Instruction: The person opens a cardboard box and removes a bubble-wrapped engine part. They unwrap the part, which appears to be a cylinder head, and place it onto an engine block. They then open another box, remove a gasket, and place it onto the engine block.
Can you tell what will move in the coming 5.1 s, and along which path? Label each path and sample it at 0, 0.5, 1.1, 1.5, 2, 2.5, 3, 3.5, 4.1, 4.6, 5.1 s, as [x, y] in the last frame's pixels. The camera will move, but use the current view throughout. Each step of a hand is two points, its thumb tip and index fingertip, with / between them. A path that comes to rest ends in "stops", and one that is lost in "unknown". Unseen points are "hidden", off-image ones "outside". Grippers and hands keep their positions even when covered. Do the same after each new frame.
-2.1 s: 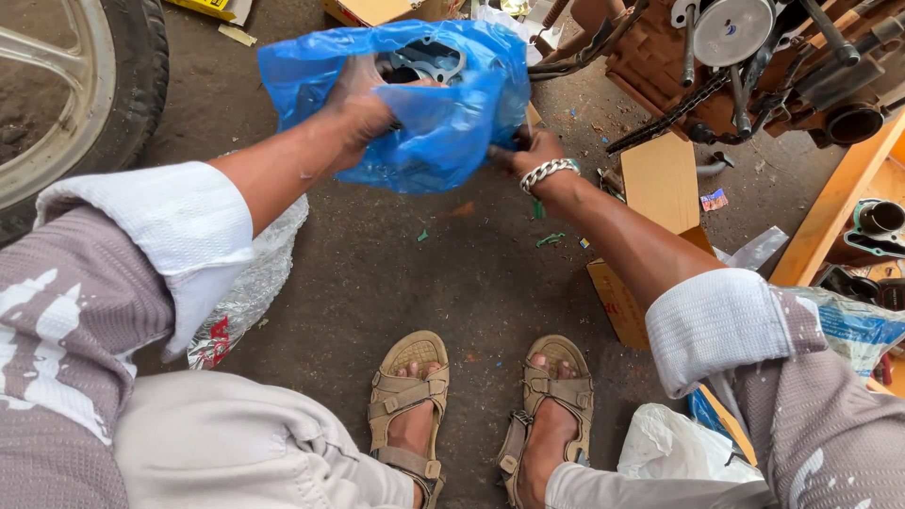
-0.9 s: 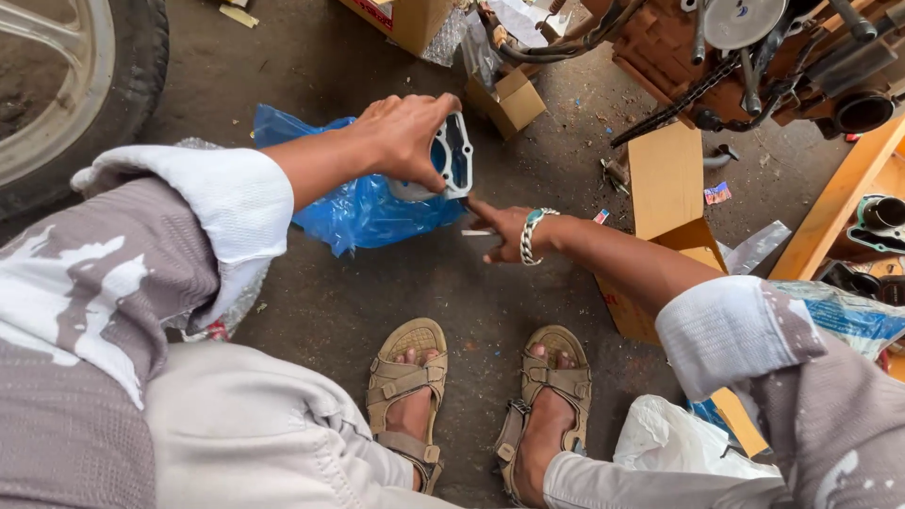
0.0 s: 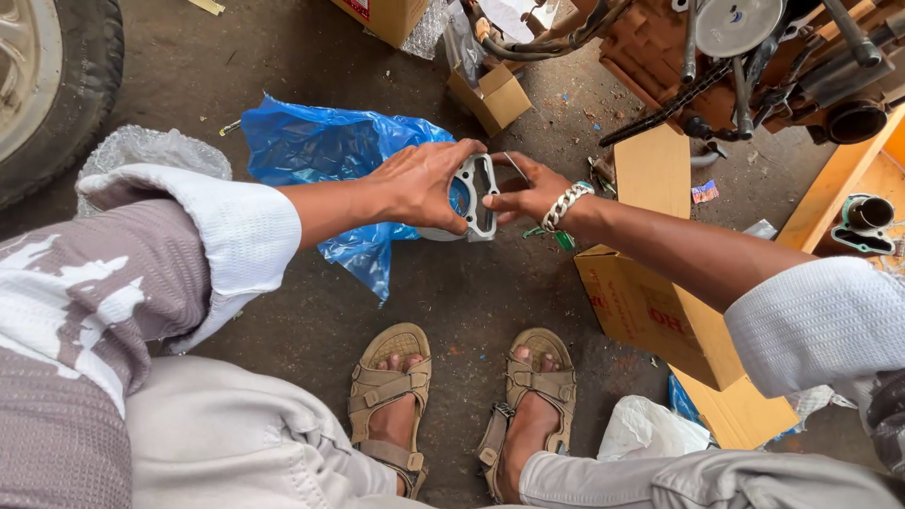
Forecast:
silver finned cylinder block: [464, 198] [491, 193] [476, 188] [475, 219] [487, 206] stops
blue plastic bag: [339, 170] [339, 170] [451, 268] [501, 199] stops
green-handled screwdriver: [537, 198] [569, 204] [547, 207] [542, 253] [564, 220] [563, 253] stops
silver piston: [737, 21] [737, 21] [737, 21] [737, 21] [737, 21] [737, 21] [737, 21] [737, 21] outside stops
left hand: [459, 232]/[476, 151] [422, 186]/[434, 87] [448, 252]/[443, 182] [421, 253]/[411, 232] [405, 170]/[398, 151] [463, 163]/[461, 143] [619, 141]/[669, 185] [710, 28]/[694, 17] [765, 17]/[739, 4] [755, 17]/outside [746, 12]/[692, 22]
right hand: [484, 204]/[492, 162] [527, 200]/[524, 161] [509, 201]/[501, 164] [501, 224]/[500, 185] [560, 210]/[556, 176] [758, 230]/[783, 200] [639, 253]/[629, 149] [692, 200]/[690, 184] [896, 69]/outside [798, 80]/[812, 39] [774, 72]/[804, 36]

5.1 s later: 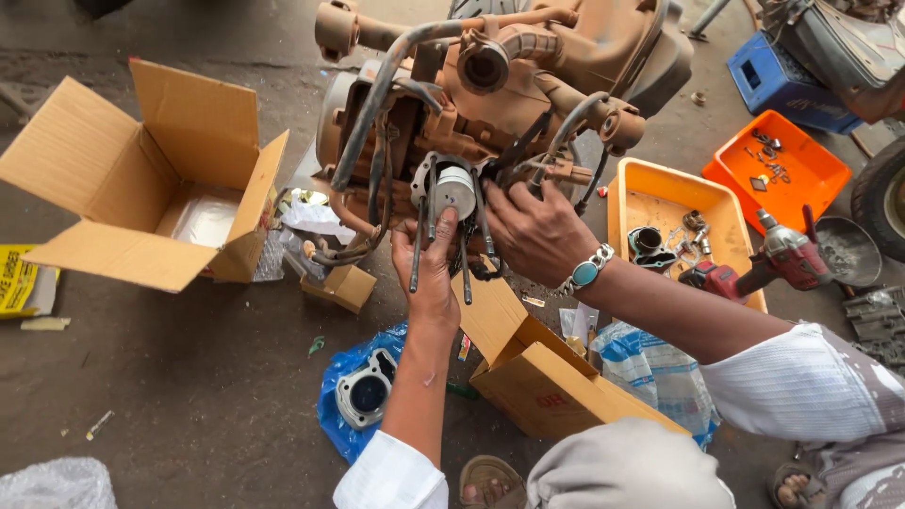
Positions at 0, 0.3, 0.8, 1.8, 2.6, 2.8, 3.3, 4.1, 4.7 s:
black timing chain: [484, 266] [484, 266] [484, 266] [484, 266] [493, 260] [495, 258] [502, 254] stops
left hand: [451, 213]/[427, 224] [454, 212]/[430, 225] [459, 216]/[444, 205] [458, 218]/[441, 221] [455, 217]/[434, 213] [452, 216]/[432, 214] [451, 216]/[436, 211] [449, 214]/[430, 206] [448, 214]/[427, 211]
right hand: [500, 227]/[504, 200] [494, 229]/[483, 195] [502, 214]/[499, 206] [489, 184]/[460, 157] [501, 229]/[512, 161] [512, 231]/[509, 178] [481, 279]/[491, 244] [488, 287]/[484, 254] [444, 290]/[476, 249]

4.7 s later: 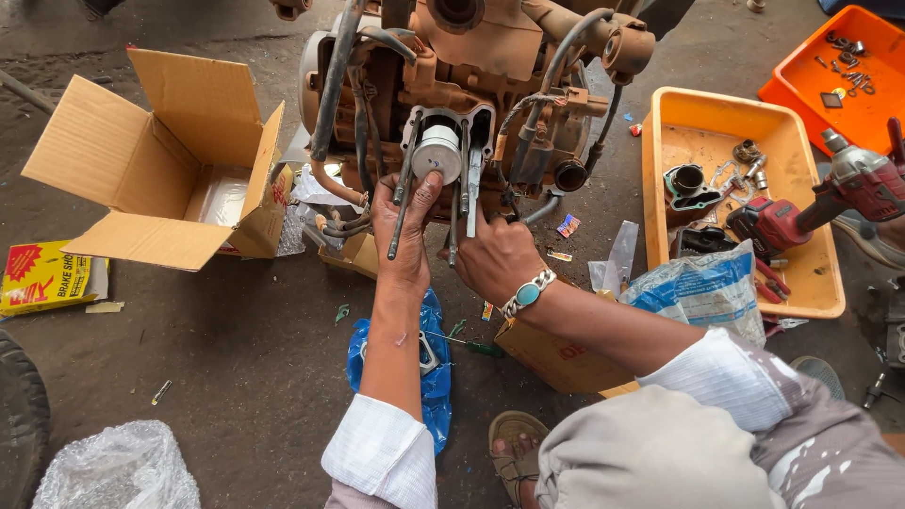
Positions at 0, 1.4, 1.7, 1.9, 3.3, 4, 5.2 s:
black timing chain: [502, 215] [502, 211] [475, 230] [453, 220] stops
left hand: [434, 180]/[416, 179] [437, 181]/[407, 178] [440, 190]/[413, 183] [435, 208]/[406, 184] [410, 149]/[396, 198] [364, 286]/[331, 289] unknown
right hand: [444, 260]/[474, 214] [442, 251]/[464, 220] [457, 276]/[464, 250] [463, 302]/[461, 278] [471, 392]/[467, 381] [432, 410]/[427, 365] [579, 422]/[552, 404]

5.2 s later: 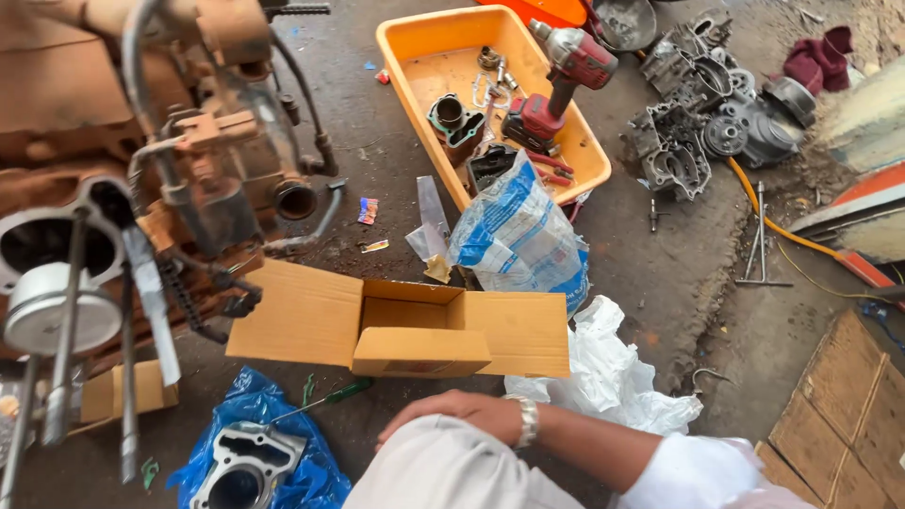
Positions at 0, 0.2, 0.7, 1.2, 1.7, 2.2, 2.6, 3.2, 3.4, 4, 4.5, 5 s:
blue and white woven sack: [520, 238] [520, 238] [621, 289] [576, 240] stops
narrow cardboard box: [410, 328] [410, 328] [410, 328] [398, 311] [434, 341] [441, 345] [341, 421] stops
right hand: [417, 436]/[390, 432] [474, 357]/[450, 345] [564, 300]/[558, 289] [466, 321]/[455, 273] [501, 307]/[488, 268] [533, 353]/[506, 333] [496, 308]/[482, 291] [487, 267]/[455, 259] [439, 379]/[398, 364] outside outside outside

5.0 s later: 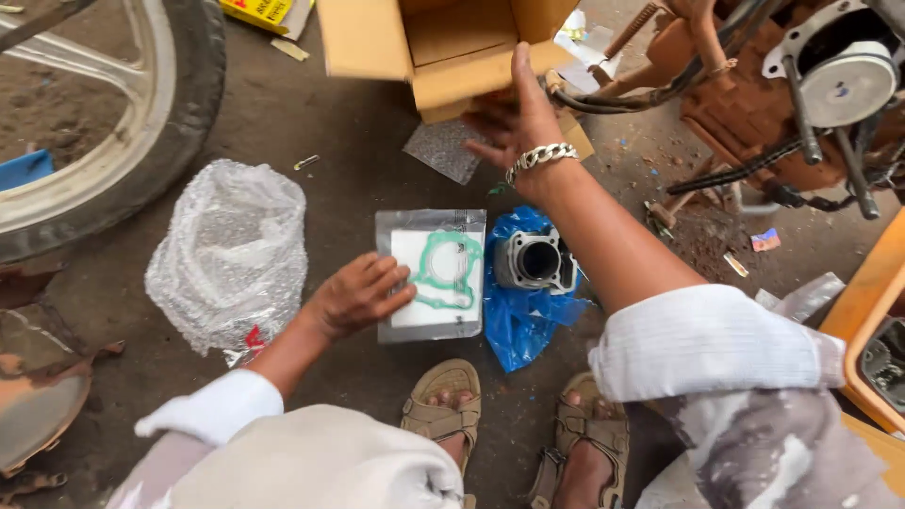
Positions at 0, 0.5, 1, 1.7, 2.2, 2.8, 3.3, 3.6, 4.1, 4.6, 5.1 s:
green-handled screwdriver: [603, 291] [603, 291] [603, 291] [602, 301] [661, 271] [622, 204] [523, 224] [456, 251] [431, 235] [425, 224] [421, 228]
large square cardboard box: [452, 42] [455, 92] stops
clear packet of green gaskets: [433, 274] [435, 254] [414, 241] [420, 240] [429, 234] [433, 202] [382, 266] stops
left hand: [394, 291]/[410, 283] [427, 212]/[414, 183] [433, 195]/[444, 197] [439, 210]/[445, 189] [450, 192]/[465, 165] [409, 187]/[409, 182] [424, 201]/[434, 169] [408, 208]/[402, 185] [416, 206]/[407, 188] [417, 210]/[403, 191] [420, 208]/[401, 193]
right hand: [516, 51]/[503, 75] [565, 195]/[578, 192] [653, 270]/[657, 259] [606, 326]/[628, 312] [646, 275]/[664, 260] [622, 233]/[638, 210] [540, 246]/[549, 228] [459, 260]/[471, 248] [436, 242]/[439, 233] [431, 254]/[432, 232] [426, 242]/[428, 233]

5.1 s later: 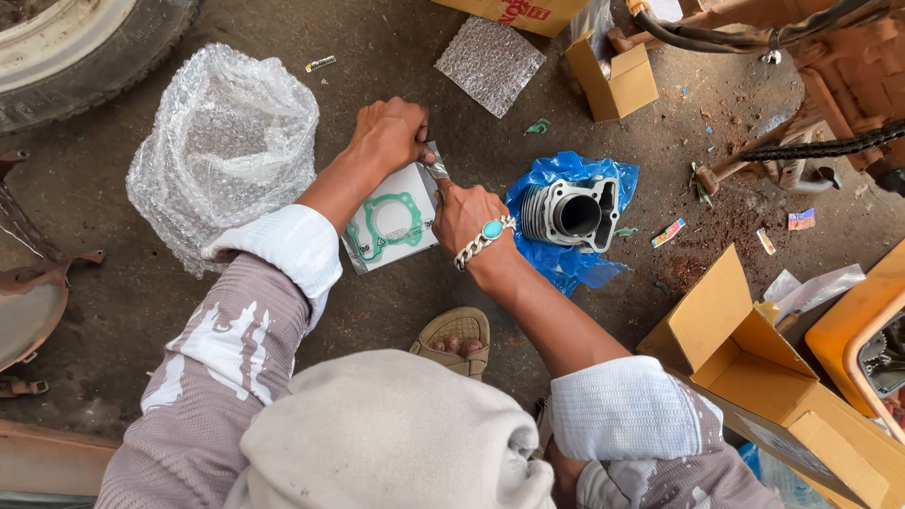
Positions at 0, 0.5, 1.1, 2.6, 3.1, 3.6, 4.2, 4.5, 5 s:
green-handled screwdriver: [440, 184] [472, 273] [494, 240] [500, 264] stops
clear packet of green gaskets: [392, 216] [403, 211] [402, 214] outside hidden outside [736, 164] [732, 176] [661, 170]
left hand: [435, 159]/[415, 139] [424, 143]/[414, 132] [438, 187]/[449, 179] unknown
right hand: [444, 201]/[445, 191] [478, 283]/[488, 290] [499, 248]/[508, 241] outside unknown

